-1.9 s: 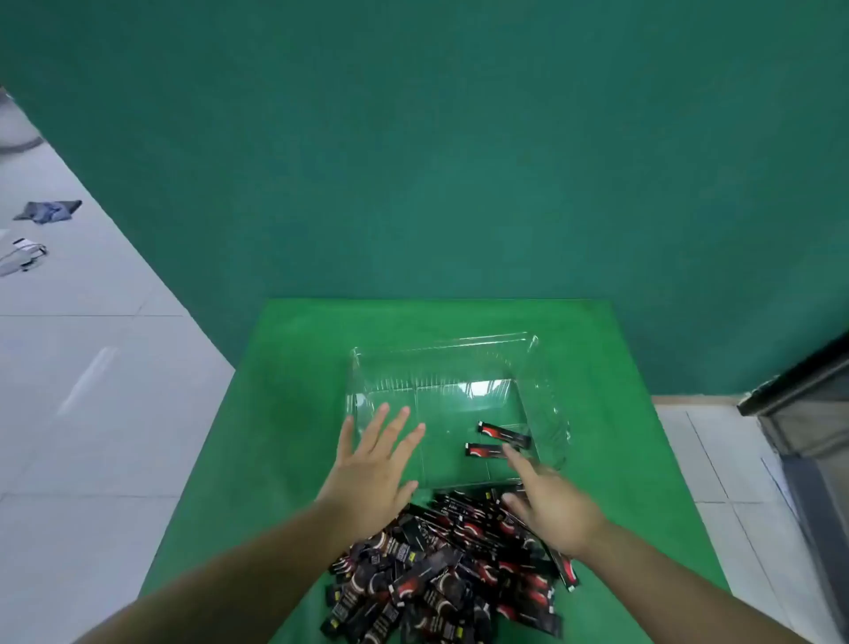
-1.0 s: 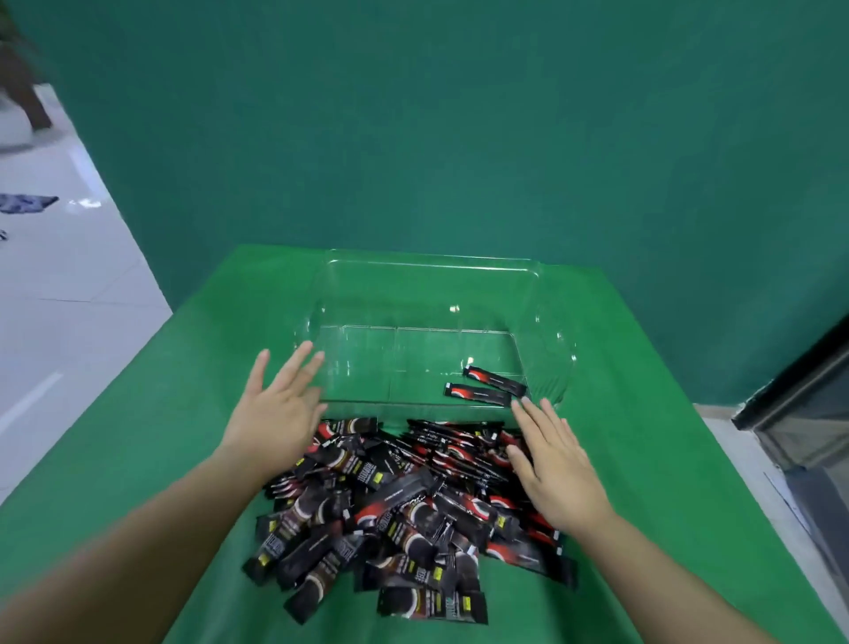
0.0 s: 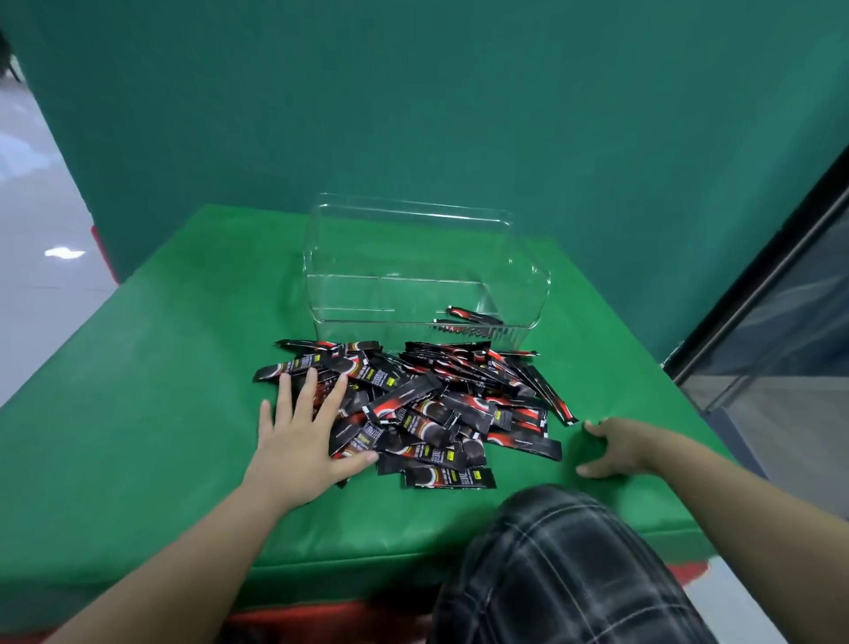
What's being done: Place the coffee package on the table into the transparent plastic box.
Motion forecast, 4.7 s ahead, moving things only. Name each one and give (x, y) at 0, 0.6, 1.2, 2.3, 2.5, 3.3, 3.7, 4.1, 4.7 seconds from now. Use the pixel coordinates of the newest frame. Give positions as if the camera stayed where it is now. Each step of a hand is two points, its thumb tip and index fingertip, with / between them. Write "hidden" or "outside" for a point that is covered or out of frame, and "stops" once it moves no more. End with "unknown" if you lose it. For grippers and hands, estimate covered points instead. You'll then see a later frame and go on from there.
small handful of black coffee sachets: (458, 364) (458, 364) (444, 368) (426, 297) (426, 297) (426, 297) (426, 297) hidden hidden
large bunch of black coffee sachets: hidden hidden (391, 385) (391, 385) (392, 382) (394, 373) (407, 353) (429, 301) (407, 286)
left hand: (377, 452)/(337, 370) (380, 446)/(338, 373) (398, 398)/(357, 339) (390, 397)/(343, 345) (396, 395)/(341, 336) (380, 386)/(355, 329) (347, 353)/(372, 314) (374, 297)/(396, 257) (405, 302)/(393, 247)
right hand: (573, 471)/(587, 420) (457, 371)/(463, 330) (447, 383)/(451, 348) (429, 342)/(444, 297) (413, 424)/(427, 342) (429, 392)/(429, 351) (443, 368)/(435, 345) (465, 324)/(458, 310) (463, 308)/(485, 272)

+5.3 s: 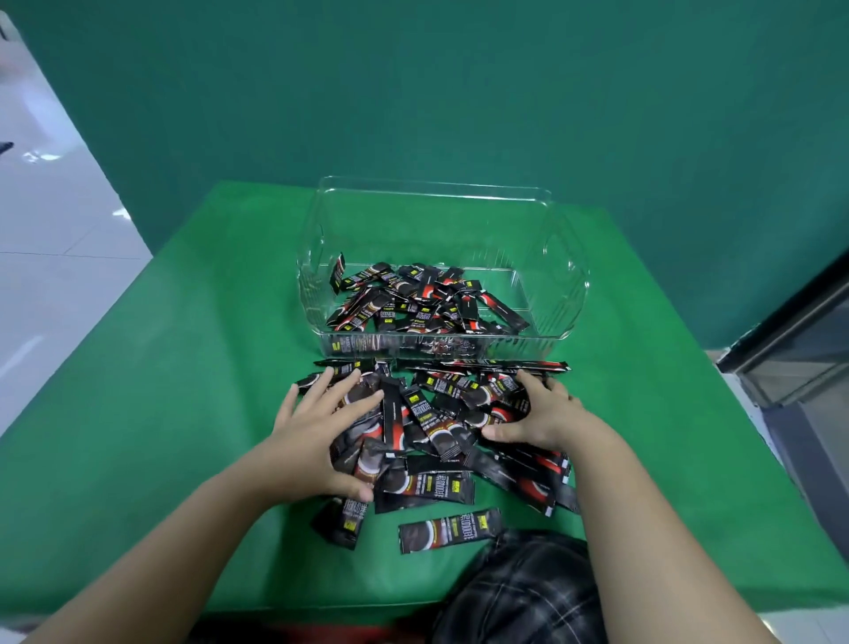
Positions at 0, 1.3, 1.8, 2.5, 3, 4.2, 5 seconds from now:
large bunch of black coffee sachets: (427, 436) (431, 439) (419, 411) (425, 382) (439, 291) (418, 290) (418, 290)
handful of black coffee sachets: hidden hidden hidden hidden (362, 400) (370, 396) (381, 397)
handful of black coffee sachets: hidden hidden hidden hidden (521, 443) (531, 436) (516, 409)
left hand: (376, 503)/(387, 392) (435, 529)/(442, 421) (402, 451)/(366, 343) (387, 414)/(392, 342) (395, 322)/(404, 244) (402, 444)/(369, 357) (395, 417)/(375, 368)
right hand: (479, 429)/(516, 367) (458, 528)/(451, 396) (442, 475)/(451, 369) (468, 398)/(455, 380) (483, 324)/(483, 301) (502, 492)/(542, 390) (506, 444)/(523, 355)

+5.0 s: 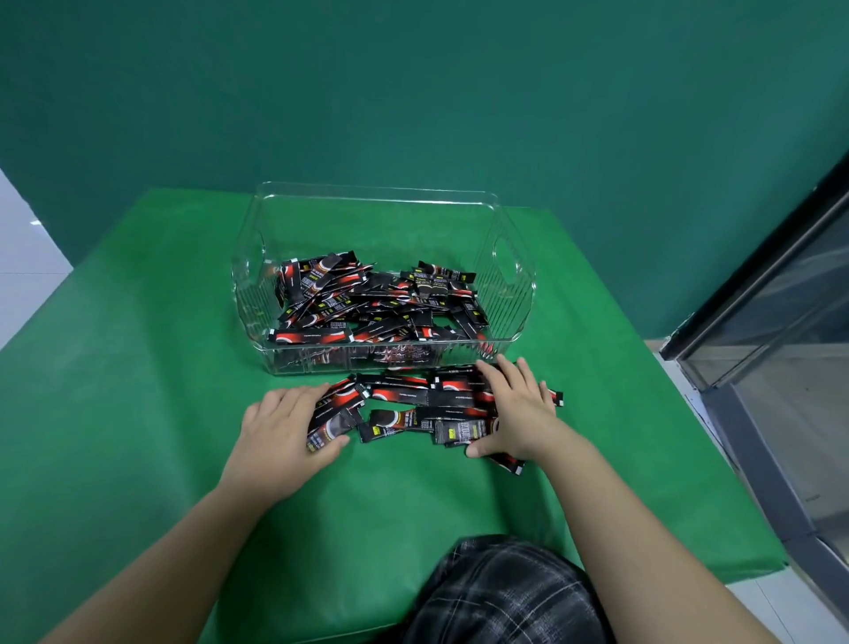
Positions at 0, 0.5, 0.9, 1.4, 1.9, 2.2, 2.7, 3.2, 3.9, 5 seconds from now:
transparent plastic box: (382, 279) (382, 279) (382, 279) (382, 279) (382, 279) (382, 279) (382, 279) (382, 279) (382, 279) (398, 337)
handful of black coffee sachets: (333, 412) (329, 413) (316, 404) (326, 353) (339, 244) (312, 275) stops
handful of black coffee sachets: (471, 414) (454, 412) (431, 412) (435, 381) (395, 264) (397, 286) stops
few black coffee sachets: hidden hidden (375, 415) (375, 415) (375, 415) (375, 415) (389, 415) (397, 408) (384, 382) (321, 383)
few black coffee sachets: hidden hidden (420, 370) (420, 370) (420, 370) (420, 370) (420, 370) (437, 392) (459, 356) hidden
left hand: (348, 433)/(326, 381) (332, 428)/(325, 387) (315, 420)/(315, 379) (321, 371)/(327, 318) (351, 279)/(325, 205) (355, 326)/(346, 264) (398, 453)/(388, 364) (395, 413)/(398, 375) (356, 394)/(365, 370) (332, 401)/(321, 418)
right hand: (463, 450)/(477, 358) (456, 448)/(467, 374) (460, 428)/(454, 400) (471, 402)/(459, 368) (422, 281)/(426, 252) (421, 322)/(429, 287) (439, 394)/(443, 358) (441, 418)/(436, 383) (474, 368)/(468, 369) (452, 392)/(459, 423)

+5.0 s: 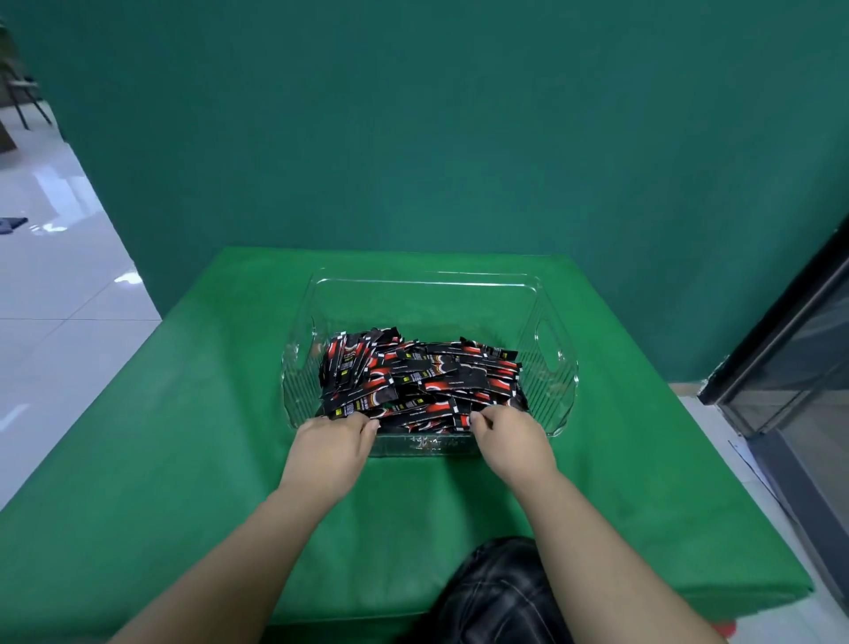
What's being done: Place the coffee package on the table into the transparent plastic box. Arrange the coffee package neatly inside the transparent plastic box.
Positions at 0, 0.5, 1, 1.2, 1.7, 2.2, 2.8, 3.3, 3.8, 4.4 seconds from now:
transparent plastic box: (428, 361) (441, 441) (456, 450) stops
heap of black coffee sachets: (422, 385) (422, 385) (417, 435) (418, 442) (410, 462) (409, 467) (404, 471) (402, 475) (391, 470) (396, 463)
left hand: (374, 413)/(363, 430) (347, 496)/(349, 478) (380, 484)/(356, 434) (410, 480)/(376, 418) (381, 486)/(376, 415) (427, 429)/(406, 406) (374, 436)/(330, 371) (404, 417)/(413, 398) (406, 448)/(406, 408) (367, 450)/(380, 420)
right hand: (474, 409)/(481, 437) (511, 473)/(509, 499) (479, 472)/(488, 475) (435, 435)/(459, 446) (461, 406)/(462, 411) (455, 411)/(457, 415) (452, 408)/(459, 399) (454, 412)/(457, 406) stops

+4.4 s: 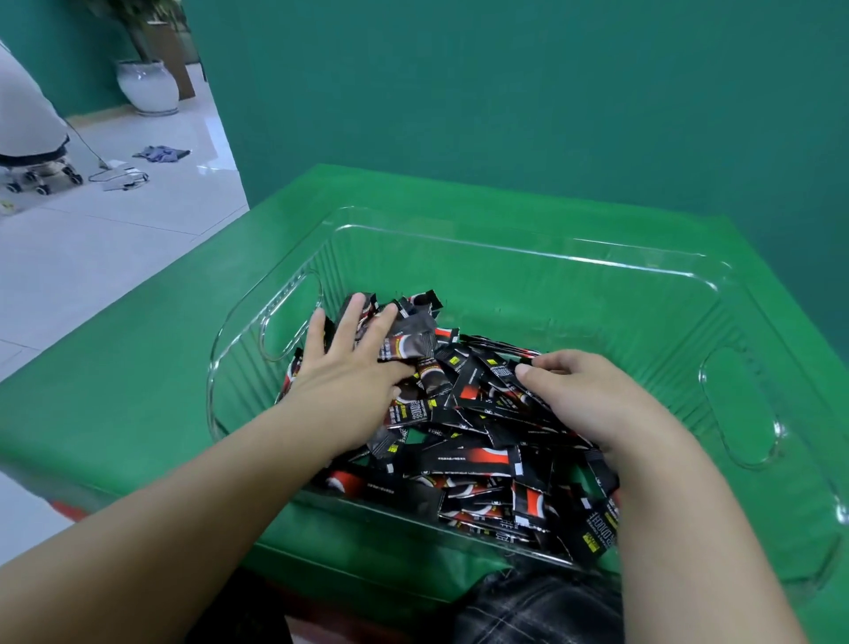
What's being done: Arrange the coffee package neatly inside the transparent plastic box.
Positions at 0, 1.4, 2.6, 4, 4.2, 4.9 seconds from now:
heap of black coffee sachets: (448, 422) (442, 420) (446, 398) (444, 406) (444, 411) (452, 399)
left hand: (400, 377)/(425, 348) (407, 382)/(376, 335) (434, 378)/(425, 316) (490, 512)/(510, 430) (495, 528)/(514, 420) (483, 418)/(463, 408)
right hand: (516, 357)/(525, 351) (515, 359)/(524, 353) (487, 328)/(503, 339) (514, 412)/(525, 401) (518, 411)/(530, 410) (571, 338)/(566, 358)

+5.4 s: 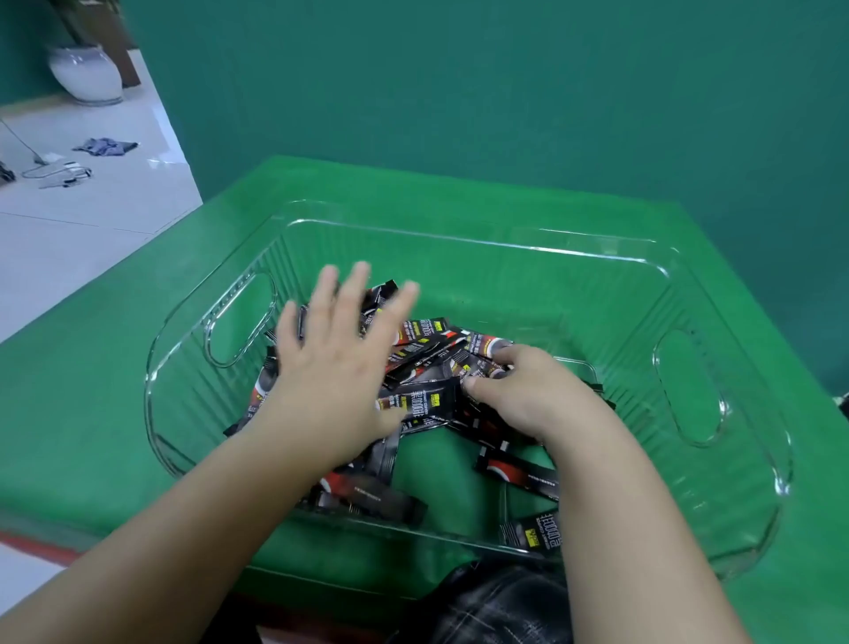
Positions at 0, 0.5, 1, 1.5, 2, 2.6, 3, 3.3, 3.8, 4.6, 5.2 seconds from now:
heap of black coffee sachets: (405, 398) (399, 391) (406, 397) (392, 399) (389, 399) (386, 395) (383, 394) (376, 396) (376, 398) (395, 401) (382, 401)
left hand: (414, 411)/(411, 277) (417, 394)/(418, 337) (404, 407)/(399, 330) (393, 365)/(408, 341) (423, 414)/(413, 321) (403, 430)/(396, 419) (415, 414)/(426, 392) (416, 413)/(423, 359) (429, 403)/(452, 377) (432, 423)/(452, 391) (438, 421)/(463, 364)
right hand: (458, 378)/(472, 367) (463, 372)/(473, 361) (432, 418)/(457, 415) (423, 410)/(448, 420) (446, 416)/(433, 429) (433, 397)/(477, 353) (434, 382)/(466, 375) (422, 361)/(458, 385) (479, 374)/(467, 368) (530, 379)/(537, 360) (448, 390)/(452, 396)

